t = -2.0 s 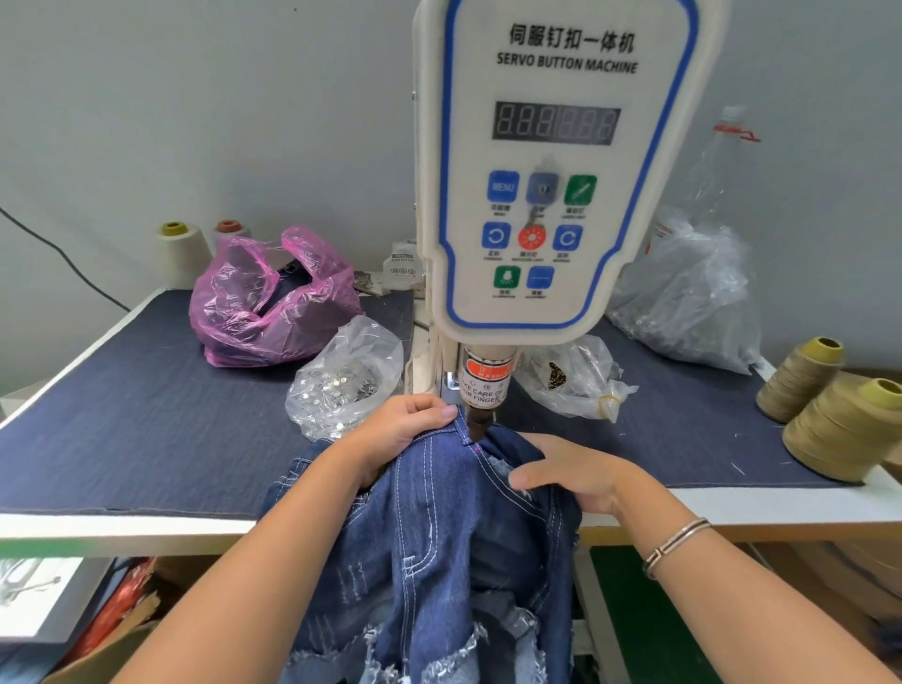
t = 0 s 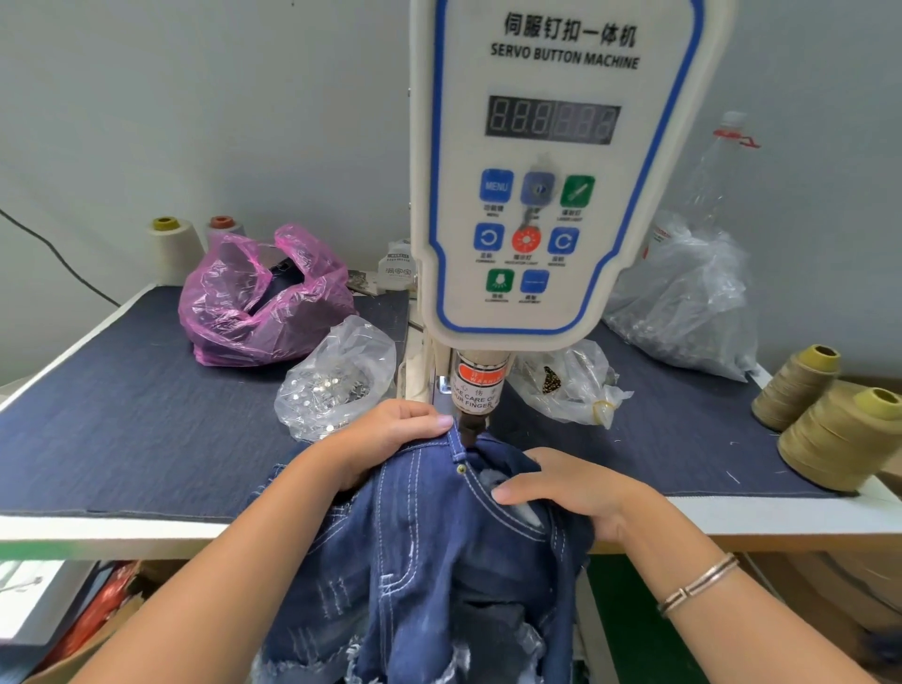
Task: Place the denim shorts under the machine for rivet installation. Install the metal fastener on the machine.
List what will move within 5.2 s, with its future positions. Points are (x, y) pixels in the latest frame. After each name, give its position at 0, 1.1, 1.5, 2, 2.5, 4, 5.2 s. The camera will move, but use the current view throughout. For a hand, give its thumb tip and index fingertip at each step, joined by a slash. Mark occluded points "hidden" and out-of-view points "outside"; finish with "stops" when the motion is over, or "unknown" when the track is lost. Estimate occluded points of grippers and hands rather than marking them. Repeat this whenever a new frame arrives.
blue denim shorts: (423, 557) (114, 403) (100, 427) (145, 440) stops
silver rivet tack: hidden hidden hidden hidden (357, 392) (462, 452) (464, 456)
left hand: (459, 426)/(458, 439) (101, 202)/(92, 221) (282, 370)/(301, 351) (341, 395)/(352, 393) (347, 391)/(358, 392) (458, 451)/(467, 453) (402, 404)/(421, 399)
right hand: (487, 500)/(472, 498) (190, 533)/(115, 445) (239, 549)/(198, 475) (514, 485)/(487, 481) (535, 434)/(516, 433) (530, 434)/(512, 433) (537, 428)/(518, 418)

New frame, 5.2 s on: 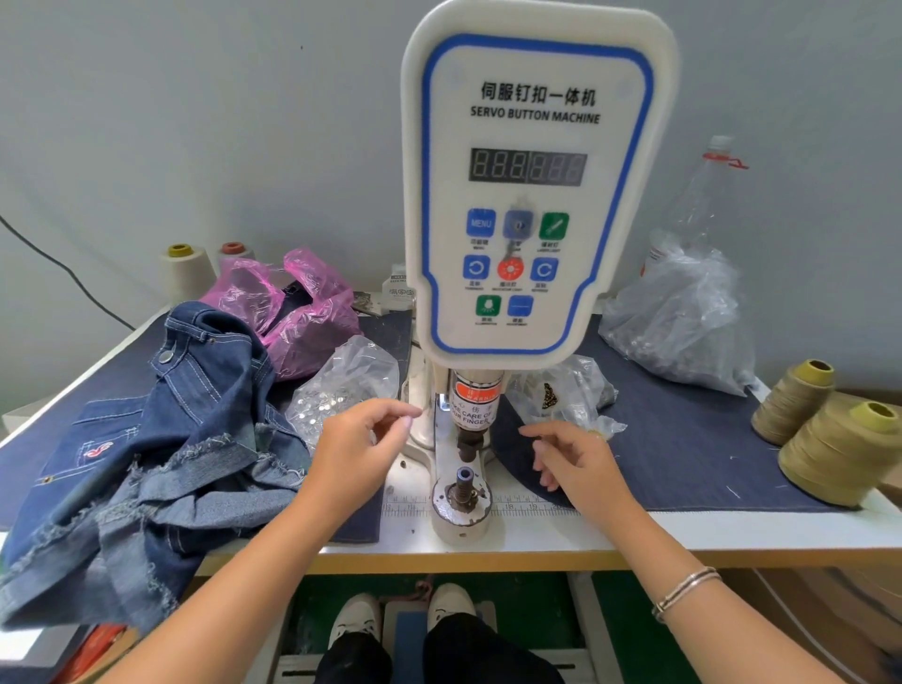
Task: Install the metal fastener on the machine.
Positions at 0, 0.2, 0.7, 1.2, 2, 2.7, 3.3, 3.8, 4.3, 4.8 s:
small metal rivet cap: hidden hidden hidden hidden hidden (545, 400) (553, 380) (484, 449) (470, 460) (469, 461)
left hand: (405, 422)/(423, 416) (382, 428)/(399, 418) stops
right hand: (537, 444)/(518, 434) (587, 365)/(575, 381) (547, 399)/(542, 398) (550, 402)/(548, 393) (555, 403)/(548, 395) (555, 388)/(548, 410) (558, 384)/(549, 380) (480, 458)/(493, 447) (471, 456)/(485, 445) (472, 455)/(487, 450)

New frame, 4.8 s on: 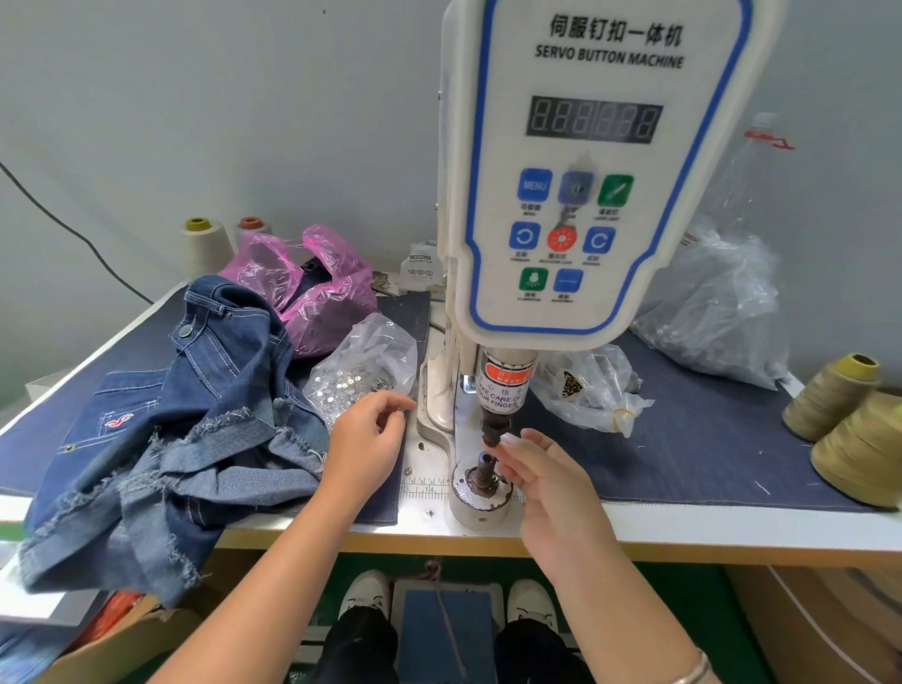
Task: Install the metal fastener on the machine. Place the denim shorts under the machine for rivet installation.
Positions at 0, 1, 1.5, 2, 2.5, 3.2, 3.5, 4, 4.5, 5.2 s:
blue denim shorts: (180, 434) (180, 434) (180, 434) (164, 427) (208, 425) (234, 451) (241, 438) (239, 482) (329, 507) (367, 545)
left hand: (397, 411)/(415, 406) (397, 413)/(416, 407) (405, 413)/(422, 409) (258, 374)/(217, 333) (357, 451)/(384, 438) (353, 342)/(324, 338) (262, 278)/(283, 274) (239, 266)/(263, 261) (337, 327)/(312, 346) (377, 491)/(371, 490)
right hand: (494, 440)/(509, 435) (503, 449)/(505, 428) (497, 446)/(515, 423) (433, 528)/(419, 540) (342, 374)/(358, 340) (352, 399)/(348, 354) (327, 376)/(352, 337) (288, 389)/(298, 314) (389, 457)/(368, 409) (434, 478)/(412, 423)

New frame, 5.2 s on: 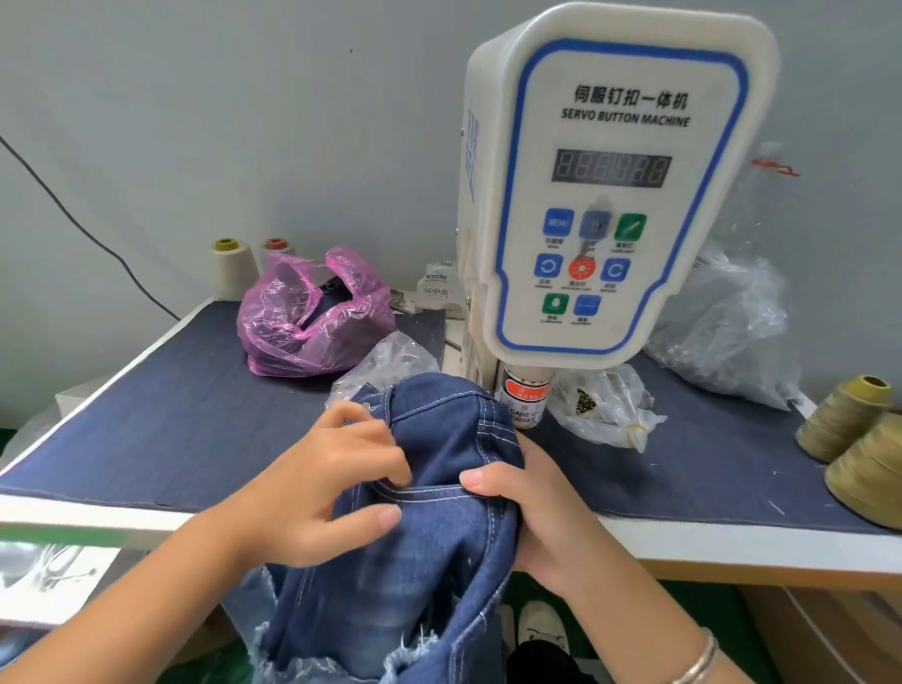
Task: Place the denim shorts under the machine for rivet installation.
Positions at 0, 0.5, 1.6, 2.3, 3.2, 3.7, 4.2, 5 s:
blue denim shorts: (395, 550) (400, 570) (438, 546) (446, 545) (430, 546) stops
left hand: (403, 500)/(395, 500) (438, 520)/(457, 412) (477, 437)/(459, 443) (475, 417)/(437, 407) (466, 421)/(452, 416) (440, 426)/(444, 412) (431, 432)/(436, 416) (428, 430)/(437, 412)
right hand: (457, 488)/(435, 436) (490, 539)/(461, 501) (522, 444)/(505, 434) (520, 474)/(515, 413) (519, 477)/(521, 409) (521, 477)/(522, 410) (526, 469)/(529, 431) (527, 468)/(532, 435)

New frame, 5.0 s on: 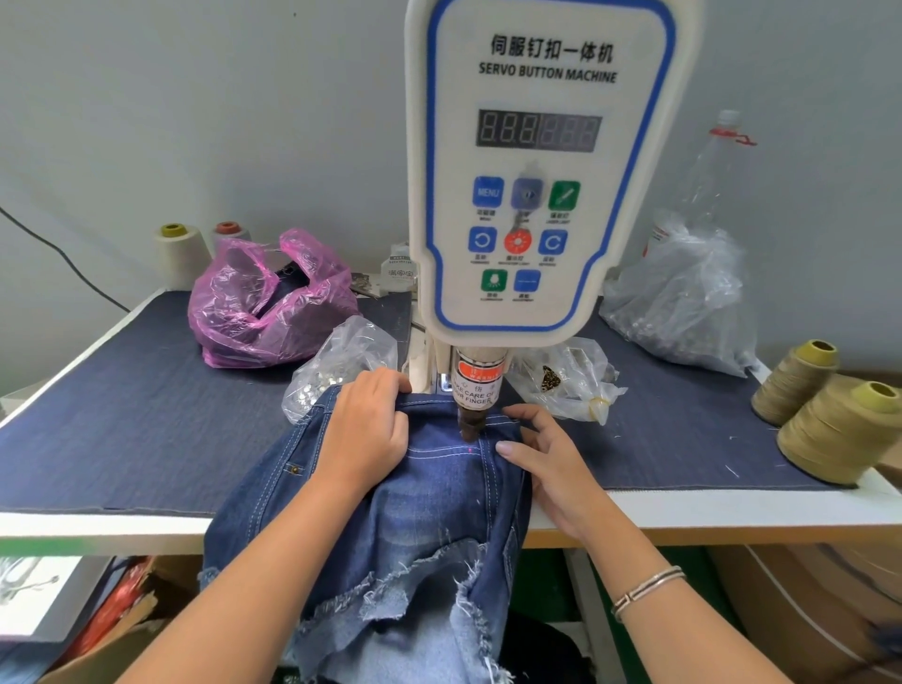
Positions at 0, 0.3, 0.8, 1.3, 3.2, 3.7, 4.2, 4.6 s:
blue denim shorts: (392, 536) (391, 536) (389, 536) (389, 536) (400, 556) (192, 503) (186, 494) (166, 498)
left hand: (391, 415)/(401, 396) (388, 417)/(399, 397) (388, 416)/(399, 396) (389, 415)/(399, 396) (409, 421)/(419, 434) unknown
right hand: (492, 447)/(497, 415) (493, 447)/(496, 414) (493, 446)/(497, 418) (493, 446)/(495, 418) (452, 498)/(481, 519) (376, 459)/(350, 386) (263, 377)/(282, 397) (247, 372)/(262, 331)

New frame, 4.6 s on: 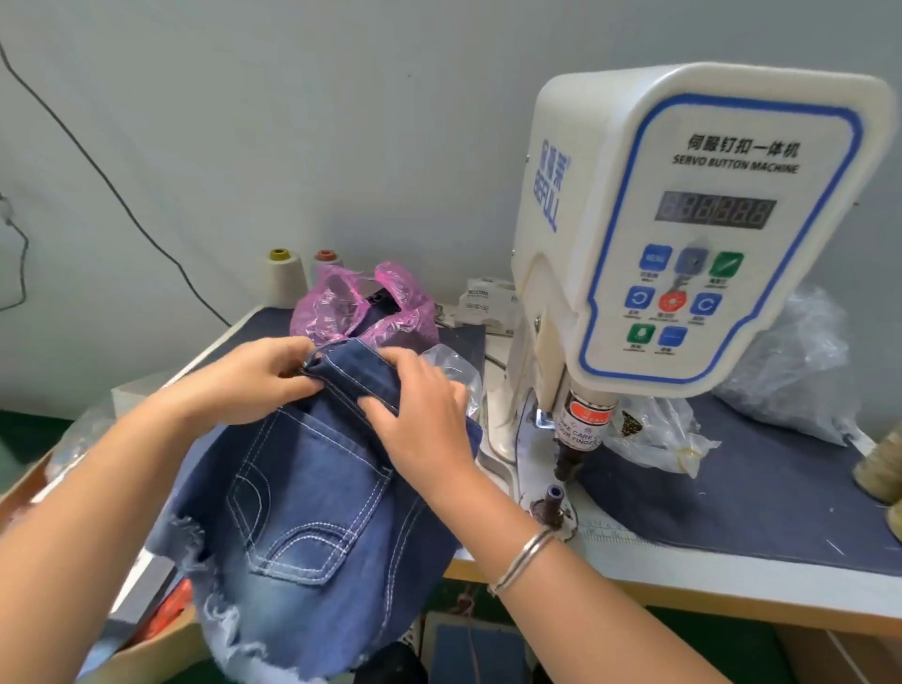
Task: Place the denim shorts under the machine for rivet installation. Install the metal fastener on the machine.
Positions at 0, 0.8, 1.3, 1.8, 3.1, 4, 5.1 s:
blue denim shorts: (310, 501) (227, 467) (244, 479) stops
silver rivet tack: hidden hidden hidden (438, 428) (503, 445) (549, 486) (550, 490)
left hand: (317, 380)/(311, 380) (369, 407)/(408, 381) (428, 408)/(434, 412) (435, 422)/(440, 424) (504, 453)/(512, 450) (546, 483)/(548, 475) (496, 449)/(506, 447)
right hand: (360, 391)/(375, 355) (308, 505)/(325, 451) (558, 504)/(533, 532) (644, 450)/(619, 472) (634, 448)/(612, 470) (635, 447)/(613, 470) (633, 441)/(615, 452)

